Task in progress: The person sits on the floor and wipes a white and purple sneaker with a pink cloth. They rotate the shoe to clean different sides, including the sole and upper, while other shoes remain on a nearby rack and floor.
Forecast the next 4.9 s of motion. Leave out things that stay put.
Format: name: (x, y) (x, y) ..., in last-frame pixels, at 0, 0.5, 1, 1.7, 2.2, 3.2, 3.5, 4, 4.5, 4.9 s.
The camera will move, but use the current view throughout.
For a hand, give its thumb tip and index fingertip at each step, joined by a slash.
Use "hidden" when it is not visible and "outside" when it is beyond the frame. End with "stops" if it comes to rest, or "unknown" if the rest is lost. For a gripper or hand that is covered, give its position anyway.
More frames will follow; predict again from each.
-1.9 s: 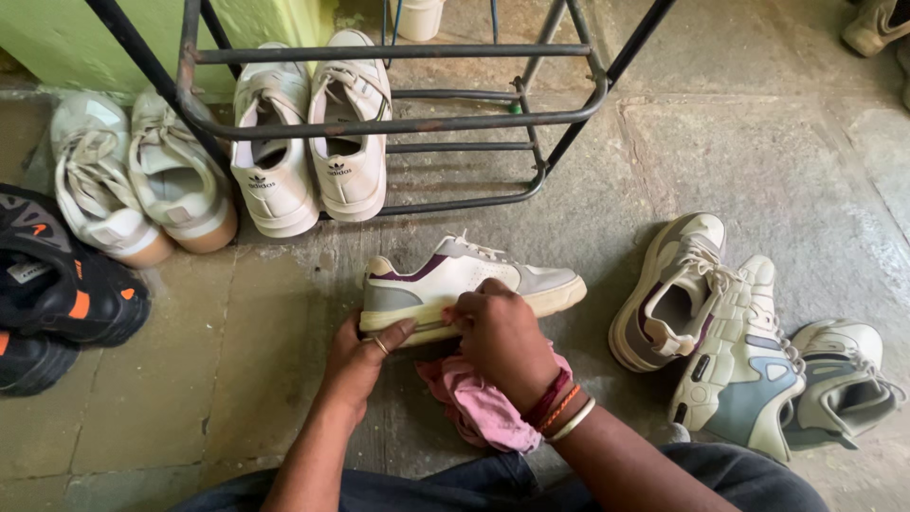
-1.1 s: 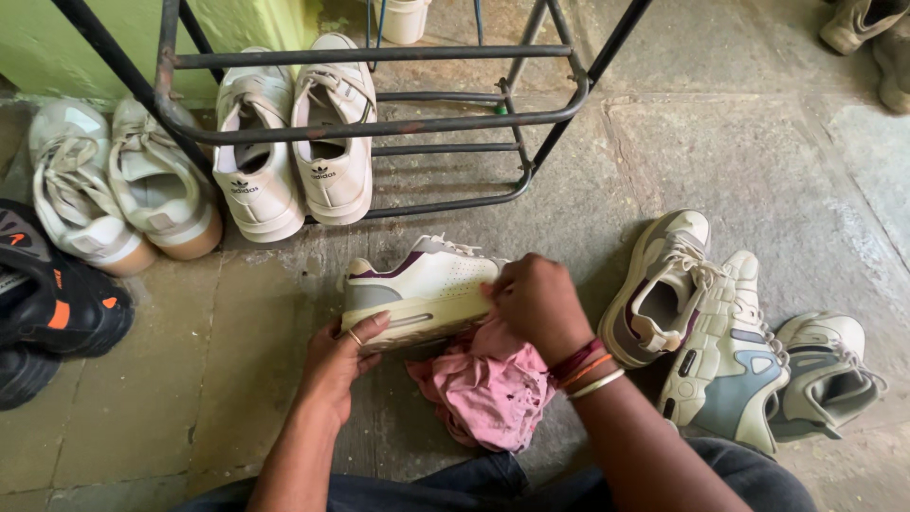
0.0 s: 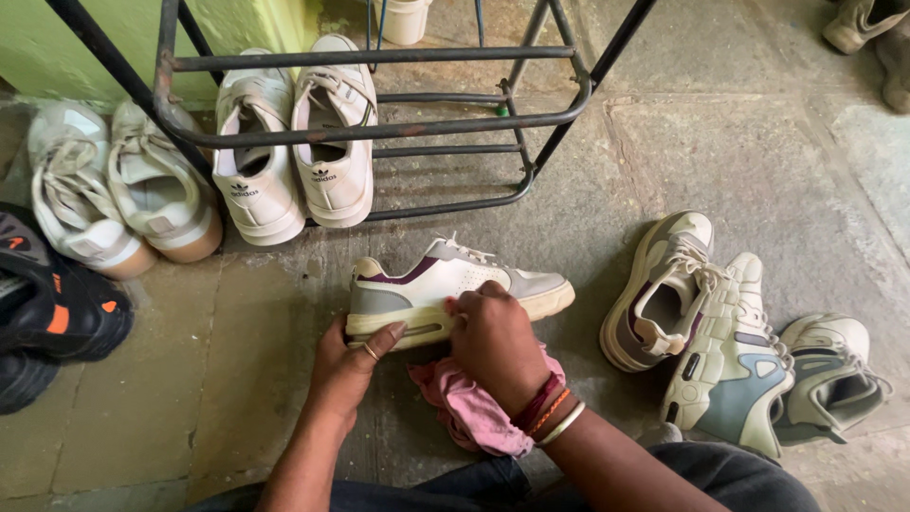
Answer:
pink cloth: (478, 402) (481, 402) (485, 401) (491, 387) (484, 394) (492, 390) (491, 389) (475, 402) (476, 400) (490, 391)
left hand: (399, 328)/(385, 310) (402, 326)/(389, 314) (387, 331)/(374, 315) (373, 322)/(364, 308) (391, 326)/(370, 305) (382, 323)/(364, 304) (386, 323)/(364, 301) (406, 330)/(379, 306) (400, 323)/(391, 309) (394, 323)/(386, 308)
right hand: (456, 311)/(456, 311) (429, 355)/(418, 328) (487, 314)/(486, 311) (523, 272)/(536, 283) (505, 296)/(504, 296) (520, 293)/(531, 303) (517, 280)/(529, 287) (451, 319)/(440, 311) (434, 331)/(410, 308) (508, 290)/(513, 286)

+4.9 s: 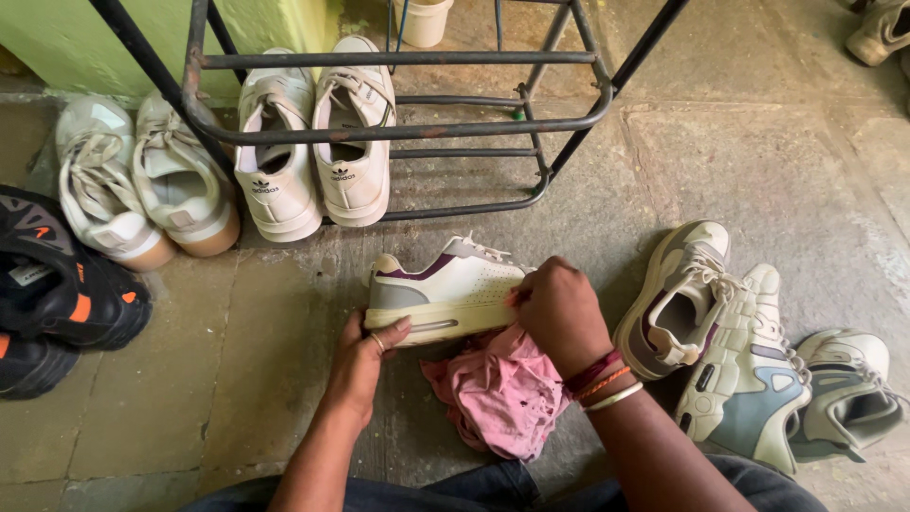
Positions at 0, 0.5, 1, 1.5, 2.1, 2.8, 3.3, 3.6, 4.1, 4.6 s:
white and purple sneaker: (464, 290) (447, 289) (447, 298) (446, 298) (446, 299) (449, 301) stops
pink cloth: (499, 394) (502, 388) (502, 389) (487, 400) (499, 390) (493, 396) (484, 405) (485, 404) (505, 385) (501, 394)
left hand: (405, 323)/(397, 308) (376, 319)/(368, 304) (386, 329)/(384, 321) (397, 321)/(383, 309) (395, 322)/(385, 307) (401, 329)/(385, 305) (408, 328)/(392, 308) (403, 324)/(390, 305) (399, 326)/(393, 310) (404, 327)/(394, 312)
right hand: (519, 293)/(525, 289) (534, 274)/(539, 298) (530, 282)/(534, 281) (497, 308)/(478, 298) (508, 294)/(518, 304) (516, 291)/(521, 298) (441, 327)/(432, 316) (474, 308)/(482, 310) (529, 279)/(549, 287) (525, 284)/(531, 292)

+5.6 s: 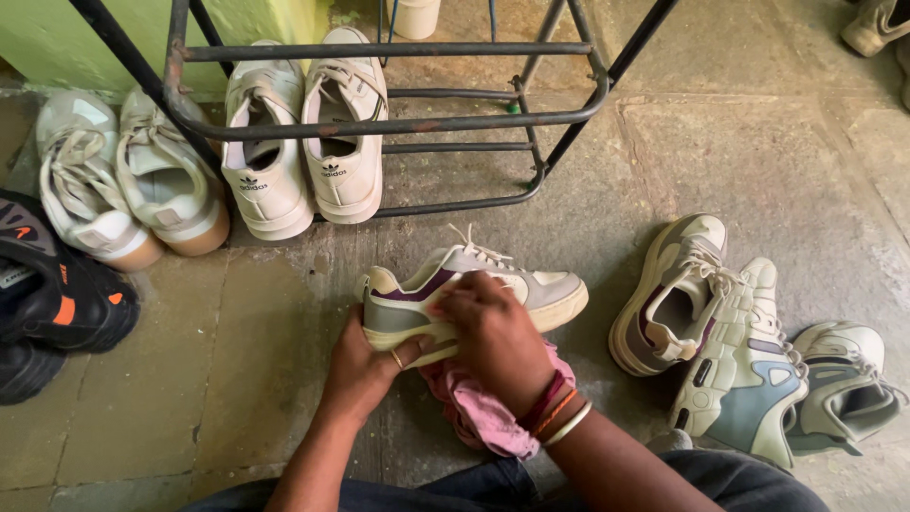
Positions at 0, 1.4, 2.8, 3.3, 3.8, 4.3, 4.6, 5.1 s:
right hand: (450, 341)/(437, 305) (439, 339)/(426, 317) (436, 335)/(413, 311) (470, 302)/(454, 283) (467, 313)/(446, 303) (454, 324)/(438, 305) (453, 334)/(440, 319) (473, 294)/(457, 285)

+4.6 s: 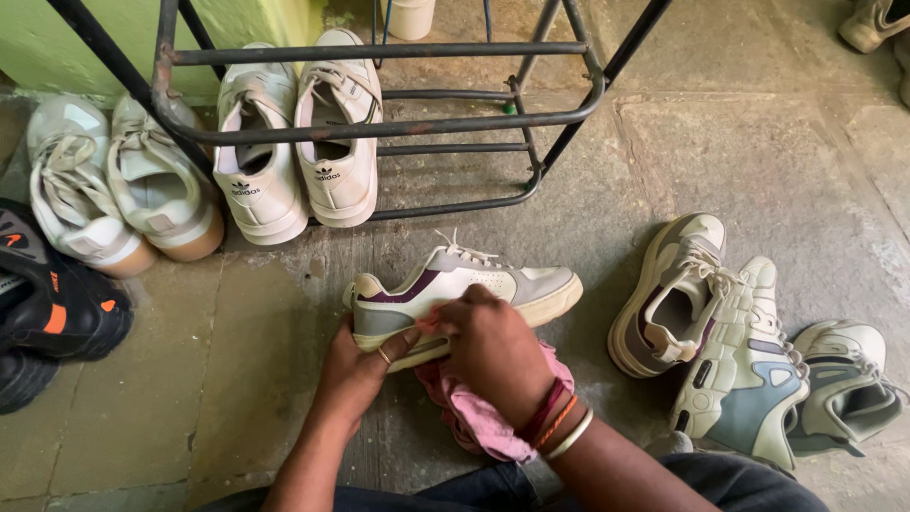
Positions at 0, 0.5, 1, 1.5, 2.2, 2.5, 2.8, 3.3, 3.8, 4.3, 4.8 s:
white and purple sneaker: (461, 302) (459, 302) (459, 302) (435, 291) (433, 294) (437, 297) stops
pink cloth: (482, 407) (481, 405) (479, 408) (495, 382) (483, 398) (479, 409) (490, 393) (497, 380) (477, 406) (474, 405) (498, 383)
left hand: (412, 332)/(395, 310) (413, 336)/(392, 309) (410, 332)/(395, 311) (380, 319)/(362, 301) (383, 318)/(354, 302) (385, 323)/(357, 302) (385, 322)/(356, 301) (384, 322)/(356, 301) (388, 323)/(357, 303) (394, 323)/(365, 301) (393, 323)/(364, 299)
right hand: (447, 339)/(434, 324) (467, 299)/(450, 289) (454, 336)/(456, 331) (528, 273)/(535, 281) (488, 294)/(478, 295) (448, 318)/(445, 316) (492, 286)/(505, 289) (538, 274)/(536, 273) (472, 302)/(460, 308) (456, 310)/(457, 306) (520, 275)/(540, 279)

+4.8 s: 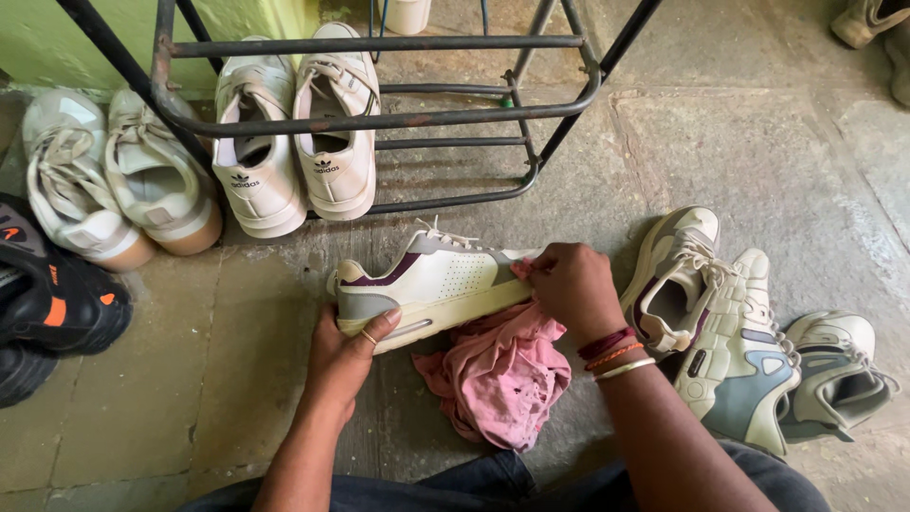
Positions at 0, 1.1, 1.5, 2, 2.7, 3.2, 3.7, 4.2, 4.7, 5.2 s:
pink cloth: (498, 373) (480, 389) (481, 393) (497, 370) (478, 389) (480, 389) (496, 372) (487, 382) (483, 392) (486, 384)
right hand: (520, 267)/(539, 271) (428, 322)/(422, 315) (471, 296)/(470, 296) (527, 261)/(528, 263) (476, 293)/(470, 290) (473, 289)/(475, 292) (526, 260)/(532, 263) (500, 276)/(498, 278) (444, 316)/(436, 310) (490, 277)/(497, 281)

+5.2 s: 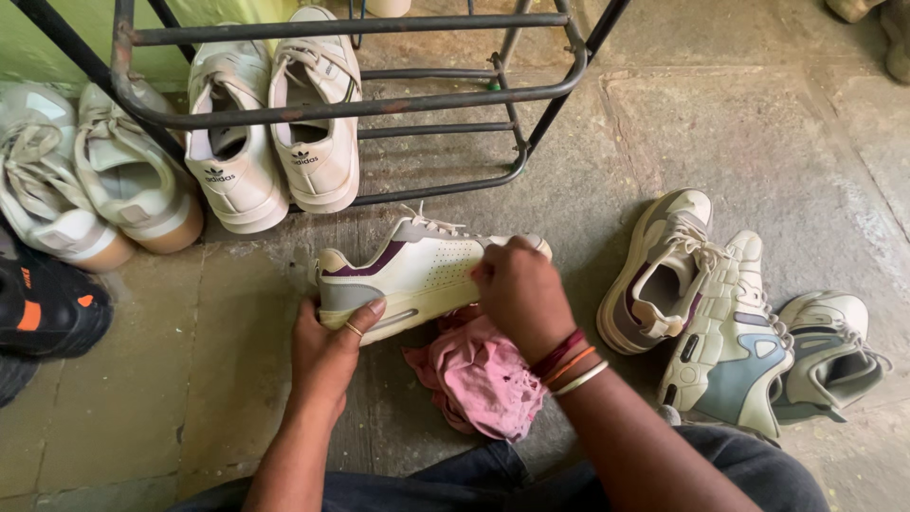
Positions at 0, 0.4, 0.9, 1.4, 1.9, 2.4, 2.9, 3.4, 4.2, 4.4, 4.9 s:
right hand: (478, 267)/(484, 271) (519, 245)/(526, 249) (481, 266)/(482, 269) (415, 324)/(413, 317) (429, 308)/(433, 306) (512, 247)/(511, 252) (518, 250)/(514, 253) (433, 300)/(433, 295) (524, 245)/(521, 248) (510, 252)/(506, 256) (475, 275)/(469, 283)

